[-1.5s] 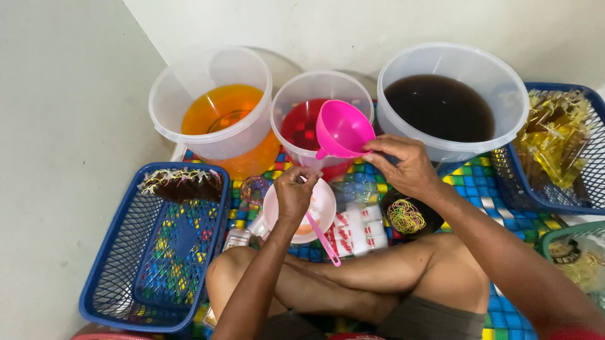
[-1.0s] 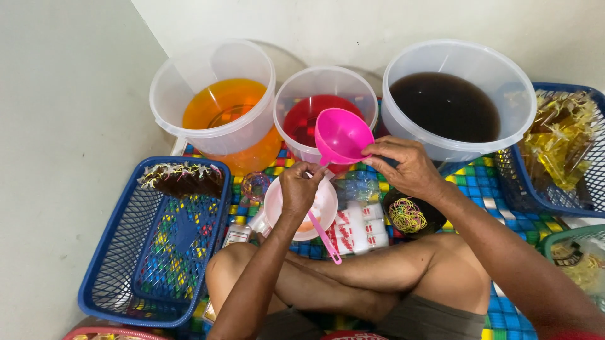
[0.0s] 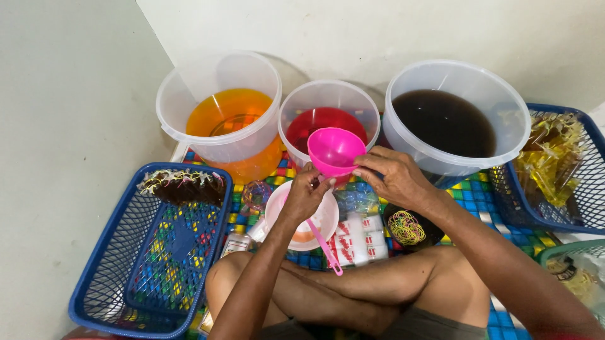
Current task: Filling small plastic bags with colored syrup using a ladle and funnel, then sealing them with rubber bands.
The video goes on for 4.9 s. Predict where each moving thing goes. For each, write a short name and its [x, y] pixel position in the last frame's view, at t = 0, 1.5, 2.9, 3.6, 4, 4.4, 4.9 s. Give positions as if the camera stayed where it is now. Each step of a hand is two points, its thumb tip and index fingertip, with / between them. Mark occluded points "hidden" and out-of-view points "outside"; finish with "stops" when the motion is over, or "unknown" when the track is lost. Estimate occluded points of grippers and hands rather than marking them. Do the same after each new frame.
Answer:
pink plastic funnel: [337, 152] [288, 152] [315, 170] [357, 150] [291, 132] [237, 129] [253, 143]
pink plastic ladle: [320, 242] [328, 205] [399, 140] [451, 108] [356, 77] [259, 53] [225, 78]
left hand: [336, 180]/[336, 175] [305, 178]/[296, 169] [319, 193]/[316, 183] [357, 176]/[356, 164] [298, 158]/[295, 152] [249, 154]/[241, 141] [258, 158]/[254, 156]
right hand: [357, 171]/[349, 162] [331, 208]/[336, 194] [436, 137]/[432, 131] [498, 99]/[486, 97] [399, 63]/[393, 61] [294, 38]/[290, 37] [238, 81]/[232, 79]

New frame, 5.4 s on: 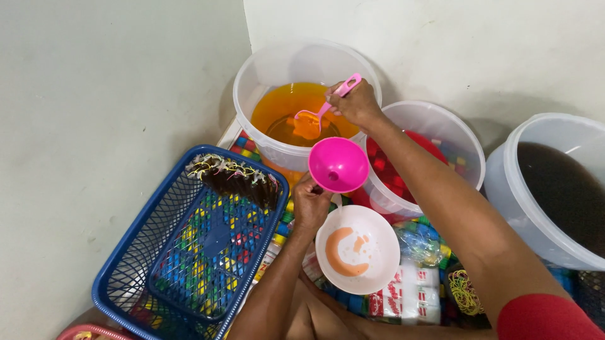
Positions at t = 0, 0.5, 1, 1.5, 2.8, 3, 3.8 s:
pink plastic funnel: [338, 164] [341, 155] [341, 156] [357, 162] [405, 217] [405, 218] [395, 215]
pink plastic ladle: [326, 107] [351, 89] [365, 84] [422, 65] [553, 199] [558, 201] [560, 212]
small narrow plastic bag: [336, 199] [336, 192] [338, 194] hidden [388, 254] [386, 255] [378, 250]
left hand: [339, 183]/[334, 181] [342, 177]/[339, 174] [340, 181]/[336, 179] [355, 190]/[352, 184] [401, 238]/[401, 226] [401, 240]/[400, 226] [389, 237]/[390, 227]
right hand: [332, 99]/[328, 95] [378, 65]/[382, 69] [396, 65]/[391, 66] [473, 36]/[465, 38] outside outside outside

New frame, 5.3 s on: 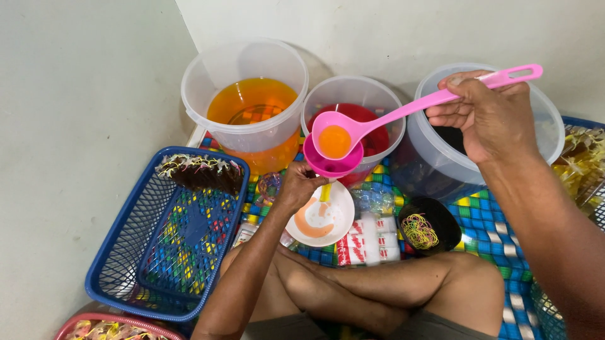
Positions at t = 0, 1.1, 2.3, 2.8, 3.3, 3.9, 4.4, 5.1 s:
pink plastic funnel: [333, 162] [291, 135] [289, 140] [293, 143] [293, 164] [293, 187] [303, 190] [307, 186]
pink plastic ladle: [412, 107] [287, 27] [265, 63] [324, 56] [369, 108] [350, 207] [349, 203] [299, 205]
small narrow plastic bag: [325, 193] [286, 171] [289, 171] [292, 177] [297, 200] [297, 220] [304, 223] [306, 220]
left hand: [332, 181]/[330, 175] [291, 162]/[290, 152] [294, 164]/[290, 156] [299, 168]/[295, 161] [299, 190]/[297, 180] [300, 211]/[295, 203] [310, 213]/[306, 207] [313, 212]/[309, 204]
right hand: [454, 80]/[445, 80] [327, 7]/[320, 11] [284, 91]/[278, 88] [389, 42]/[379, 47] [446, 99]/[431, 97] [384, 204]/[376, 203] [380, 202]/[374, 204] [326, 205]/[316, 191]

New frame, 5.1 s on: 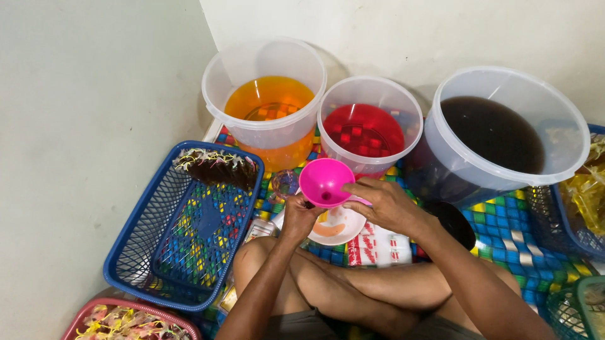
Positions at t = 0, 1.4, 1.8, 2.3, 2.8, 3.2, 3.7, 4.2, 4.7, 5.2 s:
pink plastic funnel: [327, 182] [336, 167] [294, 156] [286, 176] stops
small narrow plastic bag: [323, 216] [319, 208] [282, 195] [274, 194] [284, 194] [298, 203] [309, 201] [315, 193] stops
left hand: [331, 208]/[327, 201] [323, 197]/[325, 193] [284, 191]/[286, 186] [275, 190]/[274, 185] [285, 190]/[285, 186] [300, 193]/[300, 187] [310, 190]/[313, 183] [317, 191]/[321, 187] stops
right hand: [348, 202]/[338, 188] [353, 189]/[349, 185] [304, 174]/[301, 170] [295, 195]/[299, 192] [287, 191]/[281, 182] [303, 188]/[303, 188] [317, 184]/[315, 185] [322, 185]/[318, 185] stops

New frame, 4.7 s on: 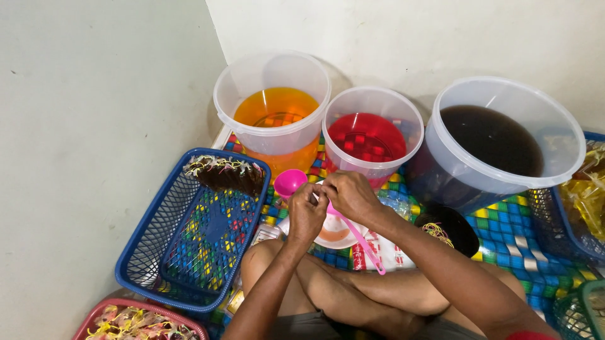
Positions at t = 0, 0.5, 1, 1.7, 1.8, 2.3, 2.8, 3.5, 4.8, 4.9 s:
small narrow plastic bag: [319, 194] [321, 191] [321, 194] [323, 191] [322, 192] [321, 200] [329, 204] [325, 208] [344, 220] [345, 220]
left hand: [324, 194]/[326, 193] [326, 190]/[329, 189] [328, 195]/[330, 195] [327, 191]/[330, 190] [325, 192]/[328, 191] [329, 192]/[328, 190] [325, 183]/[323, 182] [316, 192]/[314, 191] [317, 209]/[316, 215] [319, 209]/[317, 214]
right hand: [327, 189]/[329, 192] [328, 188]/[327, 188] [327, 191]/[335, 193] [330, 191]/[334, 190] [328, 190]/[335, 193] [333, 194]/[324, 177] [335, 201]/[320, 198] [318, 224]/[323, 219] [369, 206]/[355, 231] [365, 207]/[356, 230]

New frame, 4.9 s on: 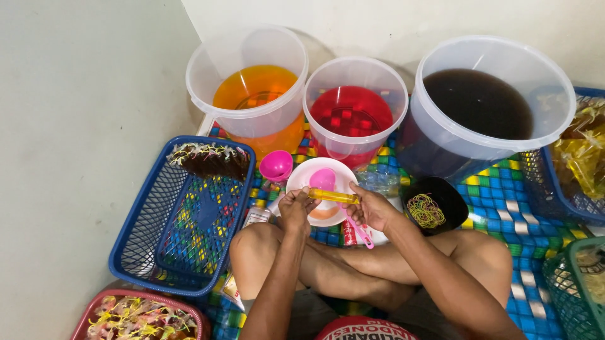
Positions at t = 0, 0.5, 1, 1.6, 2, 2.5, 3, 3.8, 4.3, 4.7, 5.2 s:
right hand: [352, 182]/[345, 205] [342, 200]/[343, 188] [348, 180]/[341, 204] [344, 196]/[343, 181] [349, 181]/[342, 205] [342, 202]/[343, 187] [347, 183]/[343, 206] [354, 181]/[342, 198] [345, 191]/[345, 202] [343, 203]/[345, 192] [355, 179]/[339, 202]

